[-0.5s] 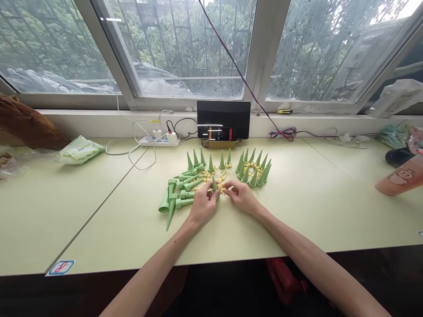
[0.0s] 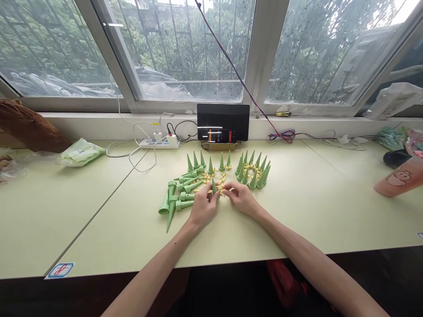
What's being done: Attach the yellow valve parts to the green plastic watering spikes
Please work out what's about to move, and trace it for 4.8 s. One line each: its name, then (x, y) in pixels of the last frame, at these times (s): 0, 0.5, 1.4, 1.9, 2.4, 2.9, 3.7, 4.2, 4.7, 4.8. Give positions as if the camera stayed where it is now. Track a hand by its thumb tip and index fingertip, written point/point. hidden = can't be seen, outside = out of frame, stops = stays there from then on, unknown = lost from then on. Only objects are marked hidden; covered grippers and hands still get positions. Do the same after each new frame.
green plastic watering spike: (214, 188) (215, 188) (221, 190) (223, 190) (216, 185) stops

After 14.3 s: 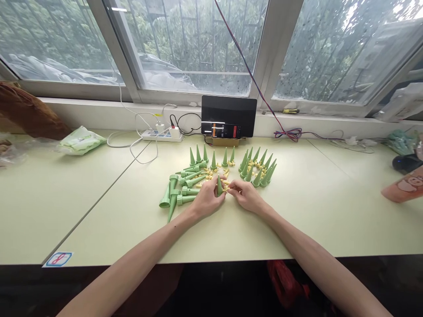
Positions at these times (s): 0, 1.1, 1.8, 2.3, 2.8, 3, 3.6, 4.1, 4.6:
green plastic watering spike: (219, 188) (219, 188) (220, 189) (220, 190) (220, 190) (220, 189) (223, 192) (234, 173) (232, 162)
left hand: (226, 192)/(228, 180) (224, 193)/(225, 190) (224, 193)/(225, 191) (224, 193)/(226, 191) (224, 193)/(226, 192) (224, 193)/(225, 191) (227, 198)/(230, 179) (227, 190)/(225, 190) (229, 189)/(230, 188)
right hand: (229, 190)/(230, 193) (229, 190)/(231, 196) (229, 189)/(234, 197) (230, 189)/(235, 198) (229, 188)/(237, 198) (228, 188)/(237, 198) (225, 189)/(225, 191) (236, 165)/(242, 174) (233, 152)/(238, 158)

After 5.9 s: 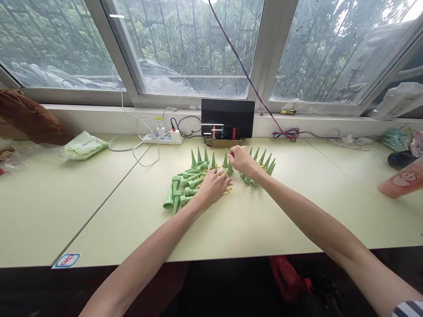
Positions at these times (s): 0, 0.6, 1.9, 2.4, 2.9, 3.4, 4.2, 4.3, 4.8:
green plastic watering spike: (206, 156) (206, 156) (209, 156) (221, 177) (214, 171) (212, 167) (217, 170) (220, 171) (222, 170)
right hand: (230, 155)/(231, 161) (228, 152)/(226, 153) (214, 143)/(212, 149) (227, 162)/(226, 169) (230, 183)/(228, 185) (223, 184)/(218, 184) (232, 177)/(229, 179) stops

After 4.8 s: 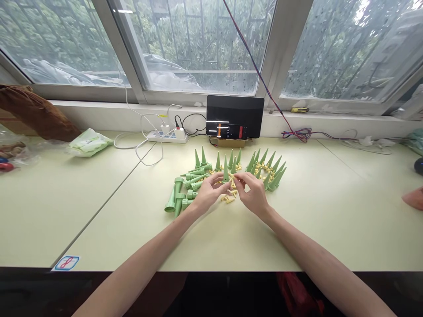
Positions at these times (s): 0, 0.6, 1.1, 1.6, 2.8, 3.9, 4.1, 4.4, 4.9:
small yellow valve part: (232, 176) (229, 181) (230, 180) (230, 182) (230, 184) (229, 185) (229, 185) (228, 184) (235, 177)
left hand: (233, 183)/(233, 178) (232, 183)/(227, 178) (228, 183)/(227, 175) (227, 184)/(227, 178) (235, 189)/(230, 180) (233, 190)/(231, 181) (232, 189)/(230, 182) (232, 186)/(228, 179) (224, 174)/(222, 184)
right hand: (236, 179)/(232, 180) (233, 184)/(230, 185) (233, 186)/(230, 186) (232, 184)/(229, 183) (232, 183)/(231, 190) (230, 182)/(230, 192) (229, 181)/(230, 192) (229, 181)/(227, 190) (236, 178)/(235, 181)

